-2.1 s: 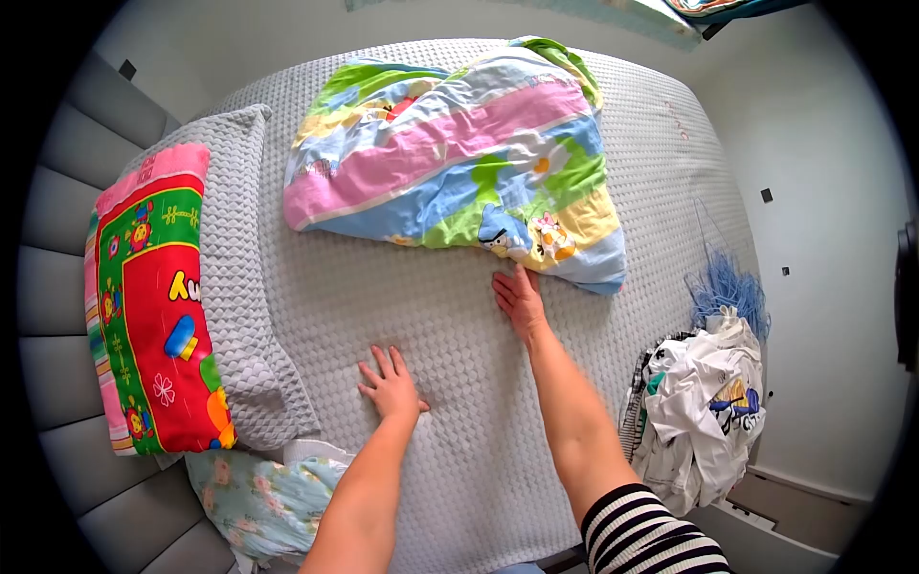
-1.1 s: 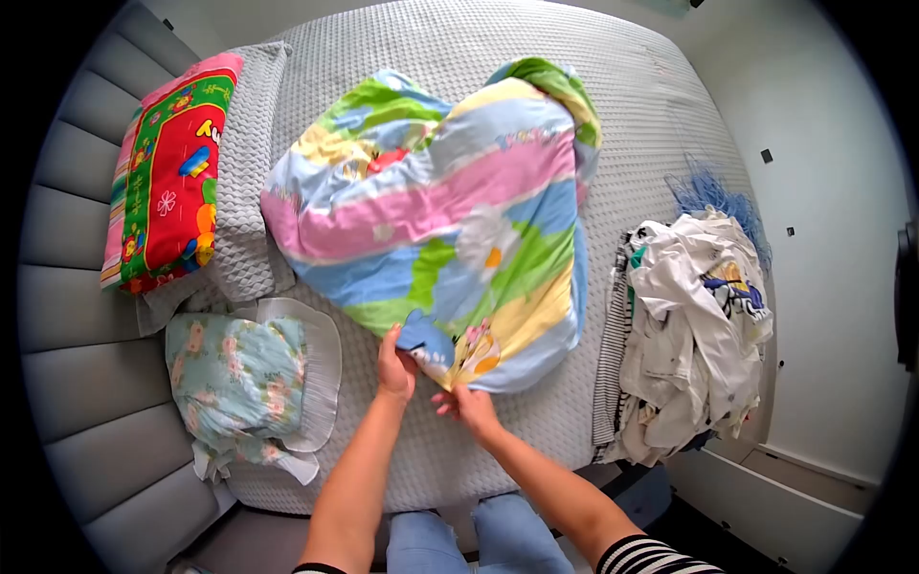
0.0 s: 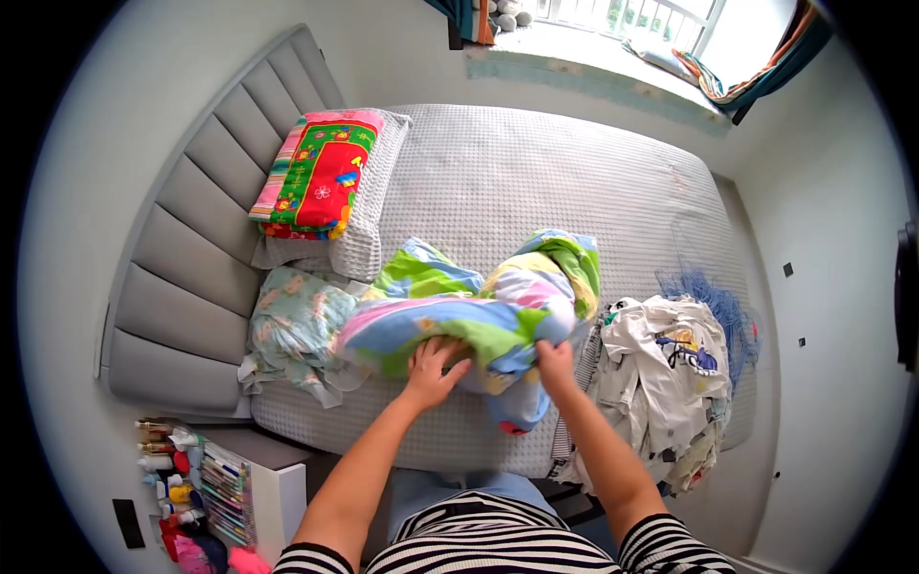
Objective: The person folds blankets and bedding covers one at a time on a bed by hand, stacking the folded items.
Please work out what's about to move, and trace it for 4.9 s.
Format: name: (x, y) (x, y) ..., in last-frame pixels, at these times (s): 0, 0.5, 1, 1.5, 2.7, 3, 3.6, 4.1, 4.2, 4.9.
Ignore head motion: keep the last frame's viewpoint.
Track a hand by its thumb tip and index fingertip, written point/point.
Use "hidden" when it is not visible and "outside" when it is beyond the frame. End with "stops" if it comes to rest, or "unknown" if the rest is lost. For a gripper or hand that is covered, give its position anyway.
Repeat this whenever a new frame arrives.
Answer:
pastel striped cartoon quilt: (481, 316) (513, 314) (514, 306) (494, 325) (427, 349) (388, 322) (401, 335) (457, 335) (448, 340) (490, 339)
left hand: (468, 366)/(458, 343) (458, 334)/(419, 314) (474, 344)/(462, 332) (448, 318)/(447, 314) (383, 343)/(381, 335) (316, 315)/(306, 302) (380, 329)/(374, 299) (481, 314)/(483, 295) (483, 332)/(488, 325) (483, 292)/(478, 277)
right hand: (537, 342)/(537, 342) (607, 334)/(606, 329) (545, 324)/(571, 283) (518, 352)/(501, 333) (390, 315)/(415, 309) (310, 293)/(318, 278) (484, 339)/(499, 304) (552, 316)/(566, 295) (571, 311)/(590, 294) (597, 316)/(605, 299)

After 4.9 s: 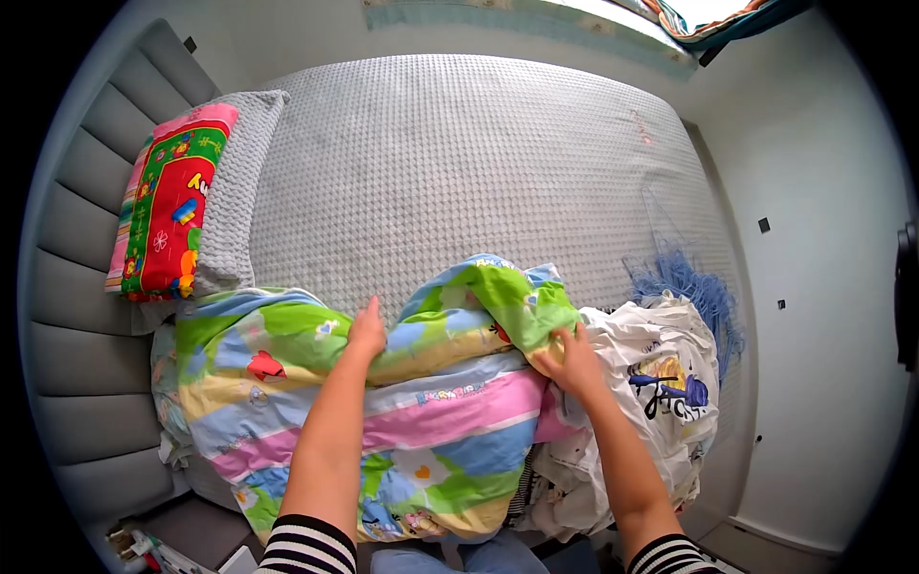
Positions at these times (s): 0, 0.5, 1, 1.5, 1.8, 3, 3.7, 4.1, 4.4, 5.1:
pastel striped cartoon quilt: (395, 402) (398, 370) (403, 347) (414, 364) (409, 354) (410, 502) (363, 461) (343, 459) (344, 453) (327, 537)
left hand: (382, 324)/(374, 301) (361, 266)/(361, 262) (458, 369)/(437, 335) (491, 422)/(502, 389) (387, 378)/(391, 341) (453, 554)/(440, 527) (315, 542)/(312, 536) (305, 524)/(290, 513) (305, 524)/(290, 526) outside
right hand: (544, 357)/(556, 328) (610, 301)/(610, 275) (531, 351)/(541, 313) (542, 437)/(562, 410) (487, 418)/(506, 394) (606, 515)/(608, 496) (412, 532)/(395, 518) (381, 519)/(358, 499) (391, 503)/(366, 493) (421, 573)/(408, 561)

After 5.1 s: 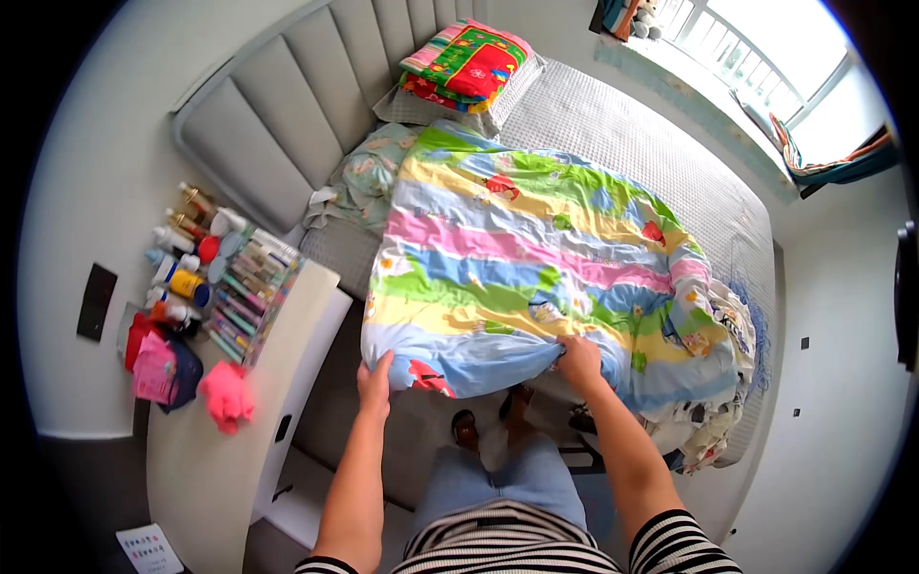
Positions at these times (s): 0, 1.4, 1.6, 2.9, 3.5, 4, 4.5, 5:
pastel striped cartoon quilt: (534, 270) (538, 191) (531, 168) (482, 170) (524, 210) (583, 228) (614, 205) (632, 215)
left hand: (388, 353)/(383, 349) (394, 188)/(399, 192) (401, 158)/(406, 163) (373, 165)/(361, 134) (524, 259)/(499, 245) (549, 250)/(534, 261) (644, 238)/(620, 217) (662, 205)/(661, 215)
right hand: (560, 359)/(558, 342) (606, 202)/(605, 189) (594, 163)/(591, 151) (453, 213)/(463, 185) (613, 299)/(608, 268) (654, 305)/(660, 295) (666, 295)/(672, 262) (681, 282)/(683, 280)

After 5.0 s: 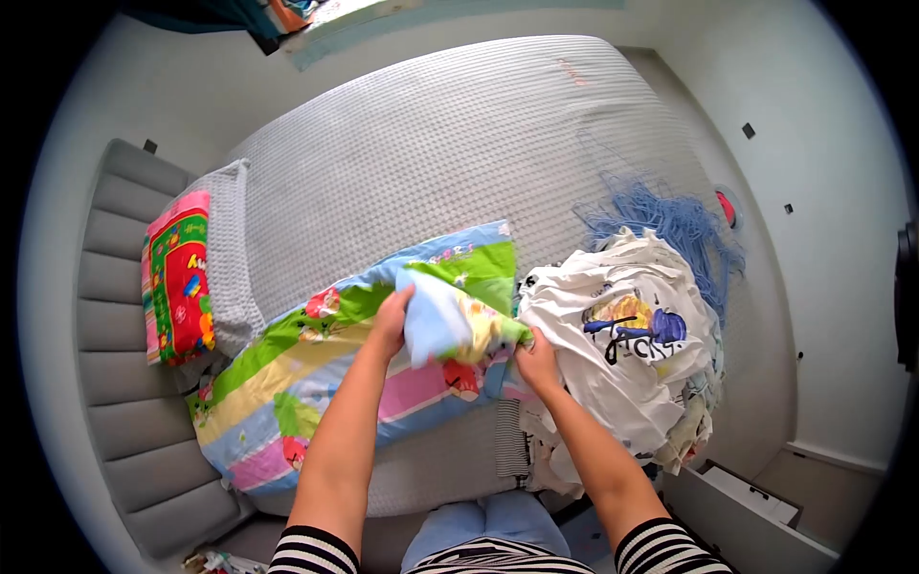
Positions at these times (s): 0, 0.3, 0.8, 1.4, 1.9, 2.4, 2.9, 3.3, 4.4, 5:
pastel striped cartoon quilt: (381, 352) (376, 357) (372, 361) (392, 378) (431, 384) (433, 386) (413, 395) (426, 402) (311, 421) (283, 430)
left hand: (409, 286)/(423, 288) (481, 333)/(458, 315) (431, 358)/(438, 355) (540, 383)/(522, 342) (586, 378)/(575, 347) (531, 394)/(522, 370) (538, 416)/(532, 374) (543, 435)/(538, 392) (287, 480)/(273, 485) (262, 484)/(257, 480)
right hand: (513, 347)/(518, 330) (499, 368)/(516, 348) (525, 361)/(508, 365) (553, 379)/(553, 353) (584, 383)/(594, 355) (577, 416)/(577, 404) (554, 395)/(554, 366) (602, 404)/(599, 376) (336, 479)/(310, 463) (244, 481)/(248, 453)

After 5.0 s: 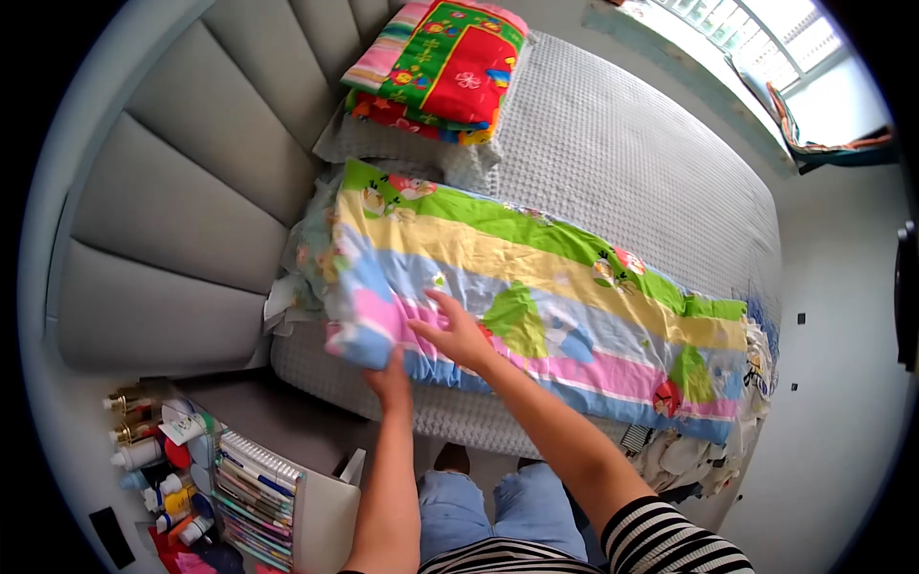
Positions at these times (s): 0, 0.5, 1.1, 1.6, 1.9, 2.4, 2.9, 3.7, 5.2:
pastel striped cartoon quilt: (524, 294) (591, 311) (590, 329) (526, 309) (598, 325) (606, 344) (600, 344) (560, 332) (427, 56)
floral ruffled pillowcase: (312, 241) (312, 241) (312, 241) (312, 241) (312, 241) (312, 241) (312, 241) (312, 241) (383, 244)
left hand: (398, 344)/(378, 334) (552, 381)/(562, 341) (523, 346)/(487, 312) (469, 332)/(439, 300) (611, 411)/(602, 357) (594, 364)/(556, 330) (591, 362)/(571, 347) (521, 346)/(496, 317) (396, 302)/(346, 281)
right hand: (411, 326)/(430, 291) (611, 356)/(621, 332) (604, 386)/(616, 358) (502, 352)/(511, 321) (614, 357)/(623, 334) (670, 396)/(668, 389) (658, 386)/(664, 380) (624, 371)/(626, 361) (452, 272)/(484, 246)

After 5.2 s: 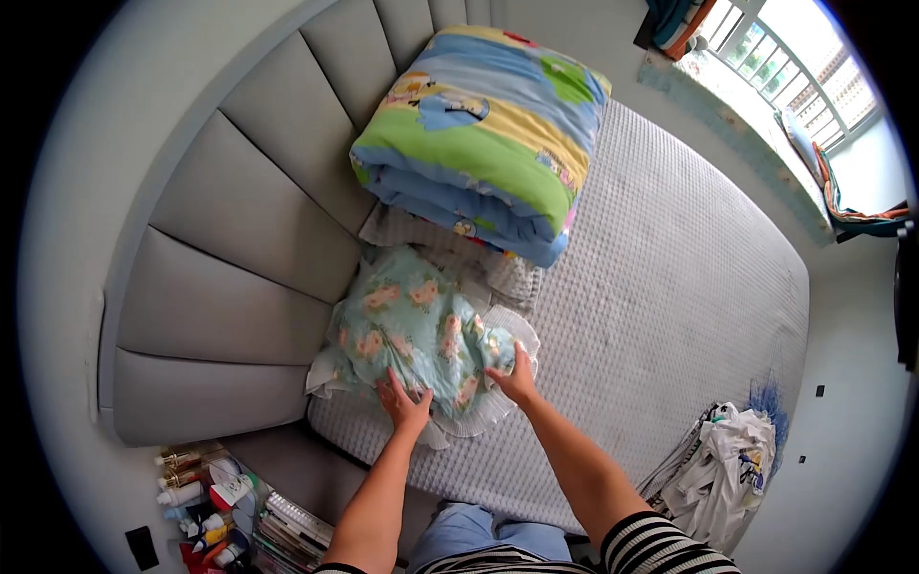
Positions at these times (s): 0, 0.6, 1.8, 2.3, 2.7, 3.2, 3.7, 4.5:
floral ruffled pillowcase: (424, 337) (448, 342) (537, 402) (640, 392) (663, 396) (628, 384) (606, 386) (568, 389)
floral ruffled pillowcase: (333, 366) (333, 366) (333, 366) (333, 366) (333, 366) (333, 366) (333, 366) (392, 335)
left hand: (430, 393)/(385, 368) (446, 404)/(446, 391) (543, 454)/(532, 433) (598, 431)/(584, 409) (629, 416)/(615, 395) (530, 416)/(515, 395) (494, 442)/(505, 406) (367, 380)/(368, 368)
right hand: (486, 370)/(519, 344) (530, 386)/(532, 375) (614, 382)/(622, 378) (693, 409)/(696, 406) (663, 426)/(676, 417) (663, 437)/(677, 422) (583, 458)/(582, 433) (427, 370)/(424, 373)

